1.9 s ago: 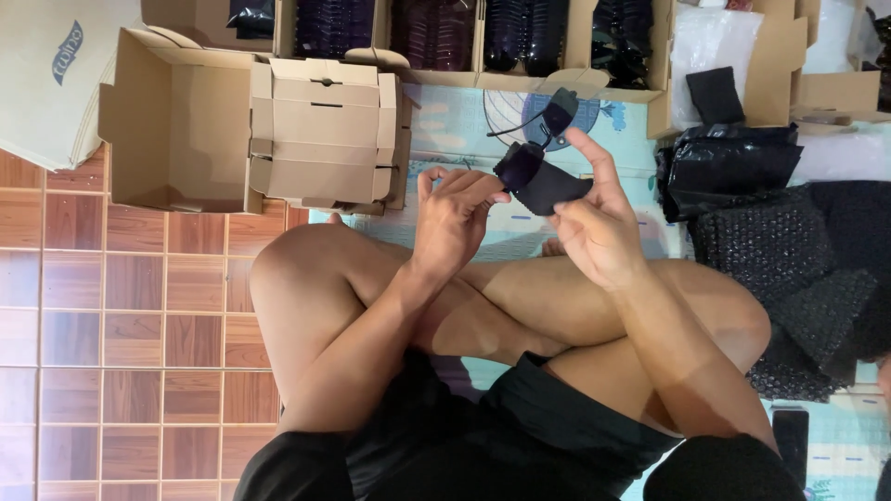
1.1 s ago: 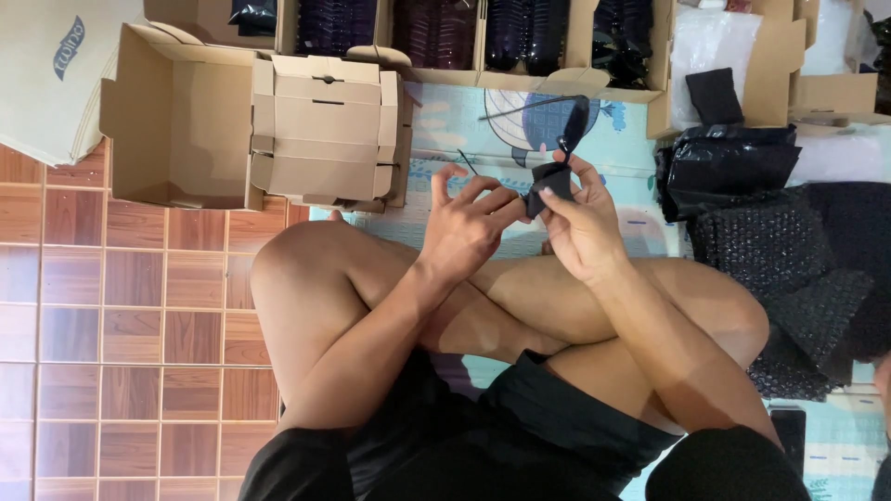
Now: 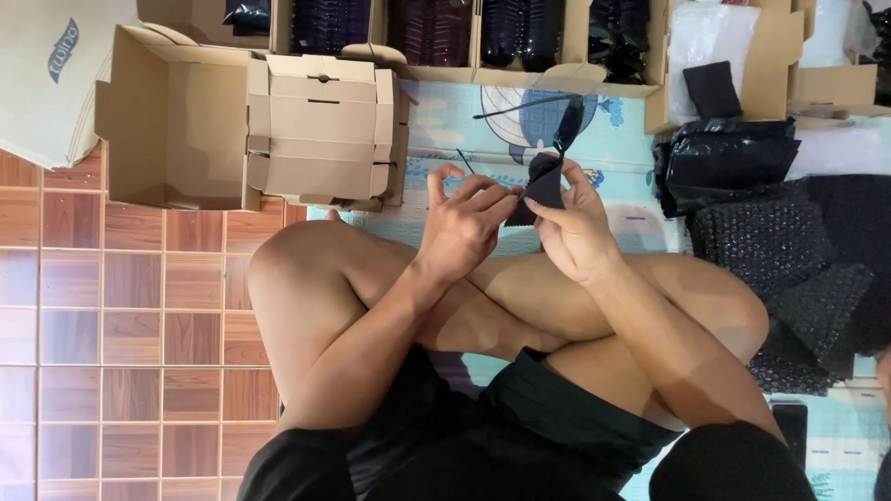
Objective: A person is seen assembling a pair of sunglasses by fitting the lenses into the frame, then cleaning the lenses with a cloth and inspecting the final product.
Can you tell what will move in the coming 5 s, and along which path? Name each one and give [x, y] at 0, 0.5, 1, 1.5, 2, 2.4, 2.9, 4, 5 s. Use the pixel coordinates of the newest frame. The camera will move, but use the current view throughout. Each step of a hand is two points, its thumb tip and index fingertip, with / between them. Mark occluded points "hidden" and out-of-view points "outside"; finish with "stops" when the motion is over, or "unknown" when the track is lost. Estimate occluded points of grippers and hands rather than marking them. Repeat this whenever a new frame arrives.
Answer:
dark sunglasses: [557, 152] [549, 149] [554, 146] [575, 162] [562, 149] [556, 150] [569, 165] [566, 177] [568, 172]
black cleaning cloth: [539, 188] [542, 182] [542, 179] [555, 182] [550, 174] [539, 179] [581, 165] [584, 158] [596, 150]
left hand: [503, 186]/[514, 207] [515, 188]/[508, 210] [520, 185]/[509, 205] [508, 183]/[517, 212] [500, 185]/[514, 214] [501, 185]/[510, 212] [519, 196]/[519, 221] [515, 202]/[516, 226] [503, 191]/[507, 216]
right hand: [533, 197]/[548, 164] [537, 186]/[545, 157] [535, 188]/[546, 159] [563, 173]/[563, 157] [555, 172]/[555, 158] [538, 194]/[548, 172] [583, 160]/[578, 145] [596, 153]/[592, 149] [616, 151]/[610, 152]

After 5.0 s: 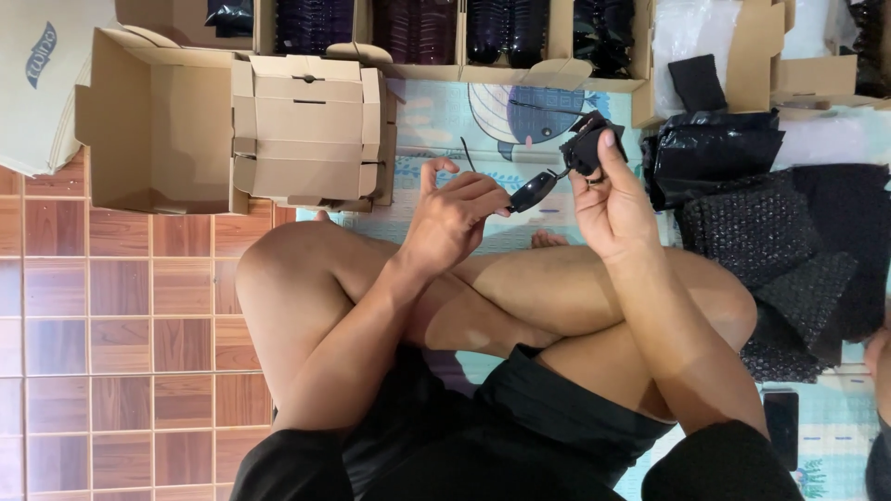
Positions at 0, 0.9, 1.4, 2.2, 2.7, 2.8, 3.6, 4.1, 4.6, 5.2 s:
dark sunglasses: [562, 170] [563, 176] [544, 154] [511, 132] [500, 131] [517, 125] [529, 155] [529, 160] [519, 174] [501, 155]
black cleaning cloth: [590, 147] [580, 151] [528, 186] [525, 184] [545, 161] [550, 163] [554, 167] [561, 167] [518, 189] [506, 194]
left hand: [497, 190]/[501, 214] [498, 195]/[507, 223] [492, 186]/[497, 209] [499, 183]/[491, 201] [501, 196]/[506, 214] [504, 202]/[509, 219] [515, 208]/[508, 227] [524, 212]/[524, 228] [492, 186]/[485, 238] [470, 168]/[488, 184]
right hand: [610, 148]/[604, 149] [600, 143]/[590, 142] [526, 187]/[539, 181] [519, 186]/[537, 170] [556, 166]/[567, 150] [555, 168]/[566, 150] [548, 170]/[573, 146] [556, 167]/[584, 145] [509, 201]/[537, 170] [510, 202]/[536, 190]

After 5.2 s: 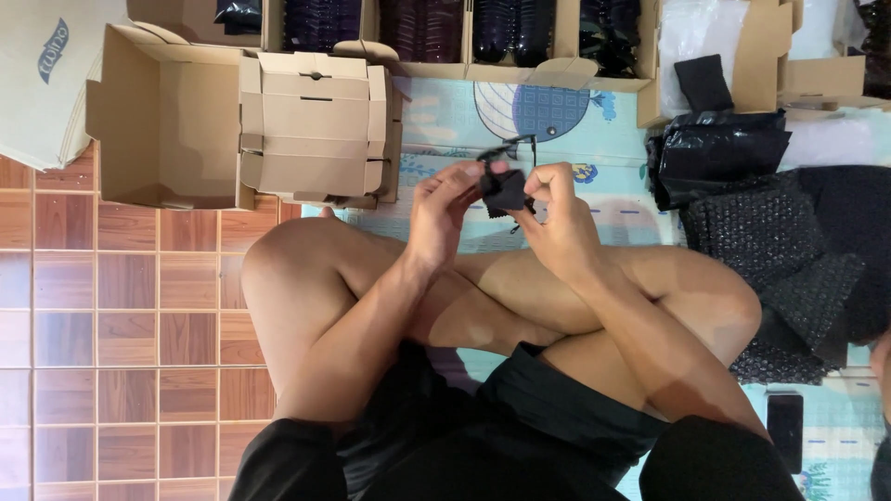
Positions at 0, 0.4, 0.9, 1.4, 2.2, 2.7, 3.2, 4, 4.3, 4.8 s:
dark sunglasses: [501, 153] [483, 104] [450, 88] [456, 92] [522, 145] [510, 138] [537, 155] [469, 142] [453, 106] [501, 129]
black cleaning cloth: [505, 192] [487, 199] [556, 168] [585, 133] [570, 150] [575, 162] [538, 172] [490, 192] [502, 184] [560, 173]
left hand: [470, 165]/[487, 182] [420, 141]/[442, 157] [383, 132]/[406, 145] [391, 132]/[414, 145] [470, 162]/[482, 180] [440, 142]/[461, 162] [492, 185]/[513, 192] [478, 159]/[494, 161] [434, 150]/[456, 165] [492, 182]/[490, 201]
right hand: [510, 200]/[535, 188] [497, 212]/[506, 193] [567, 167]/[584, 144] [598, 143]/[613, 123] [581, 141]/[577, 153] [581, 149]/[569, 170] [547, 171]/[544, 180] [508, 199]/[504, 198] [520, 187]/[507, 184] [564, 159]/[559, 159]

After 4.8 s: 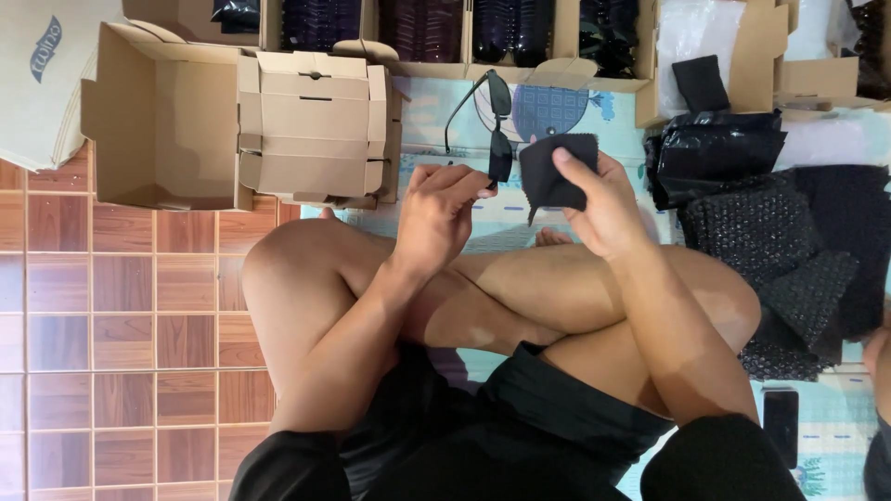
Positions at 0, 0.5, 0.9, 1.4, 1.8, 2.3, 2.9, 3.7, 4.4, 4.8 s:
dark sunglasses: [498, 125] [537, 157] [532, 166] [528, 173] [512, 171] [541, 149] [547, 164] [550, 161] [553, 176] [526, 159]
black cleaning cloth: [557, 170] [561, 165] [536, 158] [540, 158] [533, 171] [525, 160] [539, 157] [580, 141] [553, 149] [562, 152]
left hand: [489, 180]/[486, 199] [508, 202]/[507, 222] [517, 210]/[516, 228] [508, 212]/[515, 233] [490, 177]/[512, 190] [533, 220]/[555, 221] [497, 202]/[534, 224] [487, 201]/[520, 223] [512, 216]/[522, 238] [520, 207]/[530, 208]
right hand: [561, 156]/[555, 156] [568, 159]/[573, 147] [556, 161]/[540, 152] [559, 149]/[550, 142] [546, 161]/[535, 153] [523, 175]/[527, 167] [538, 162]/[541, 156] [570, 143]/[588, 139] [544, 153]/[539, 159] [566, 150]/[559, 160]

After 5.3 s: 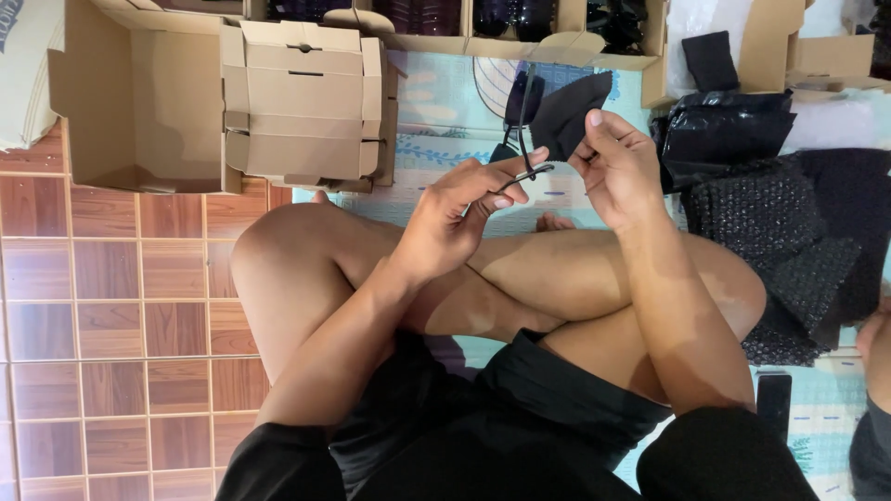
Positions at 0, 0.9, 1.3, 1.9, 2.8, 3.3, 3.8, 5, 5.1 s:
dark sunglasses: [514, 132] [529, 159] [538, 166] [544, 167] [544, 162] [533, 157] [535, 151] stops
black cleaning cloth: [569, 111] [547, 140] [548, 146] [548, 152] [549, 137] [544, 133] [554, 135] [557, 135] [564, 135]
left hand: [512, 190]/[524, 200] [530, 229]/[541, 243] [533, 222]/[539, 238] [544, 231]/[545, 251] [533, 209]/[547, 234] [504, 198]/[539, 227] [497, 199]/[534, 222] [494, 210]/[529, 231] [494, 211]/[522, 236]
right hand: [596, 116]/[587, 129] [550, 130]/[555, 132] [550, 130]/[553, 133] [536, 150]/[550, 141] [573, 129]/[566, 134] [550, 127]/[556, 126] [544, 137]/[567, 127] stops

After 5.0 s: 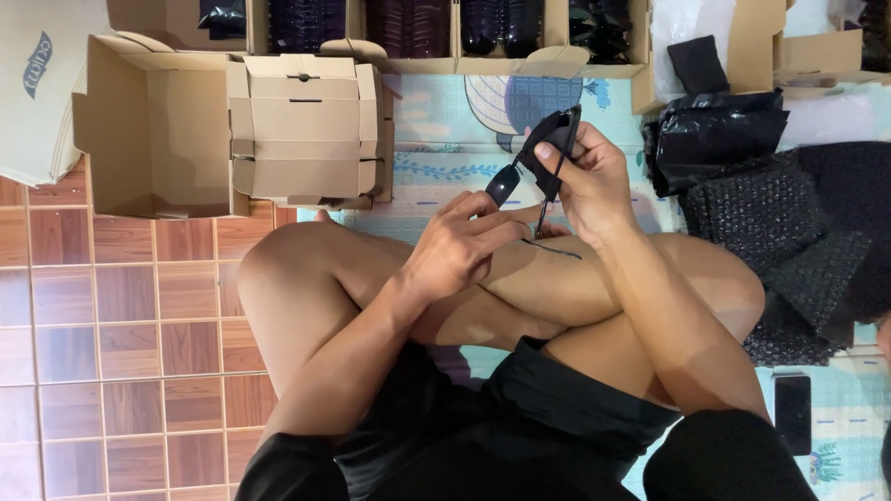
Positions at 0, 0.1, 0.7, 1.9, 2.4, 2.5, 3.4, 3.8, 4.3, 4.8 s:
dark sunglasses: [523, 160] [528, 159] [537, 173] [539, 163] [544, 150] [548, 153] [542, 146] [534, 144] [526, 144] [534, 150]
black cleaning cloth: [548, 147] [556, 148] [553, 150] [559, 144] [517, 168] [518, 174] [517, 176] [508, 170] [501, 171] [511, 176]
left hand: [488, 222]/[522, 240] [488, 223]/[516, 246] [498, 231]/[524, 253] [477, 222]/[518, 235] [481, 212]/[519, 238] [486, 217]/[524, 245] [481, 212]/[523, 238] [482, 206]/[523, 234] [472, 207]/[510, 232] [482, 214]/[519, 240]
right hand: [535, 146]/[549, 141] [533, 144]/[551, 137] [559, 129]/[562, 140] [574, 126]/[563, 131] [514, 185]/[509, 195] [508, 184]/[513, 185] [514, 175]/[518, 161] [507, 175]/[511, 156] [492, 189]/[503, 162] [499, 185]/[506, 165]

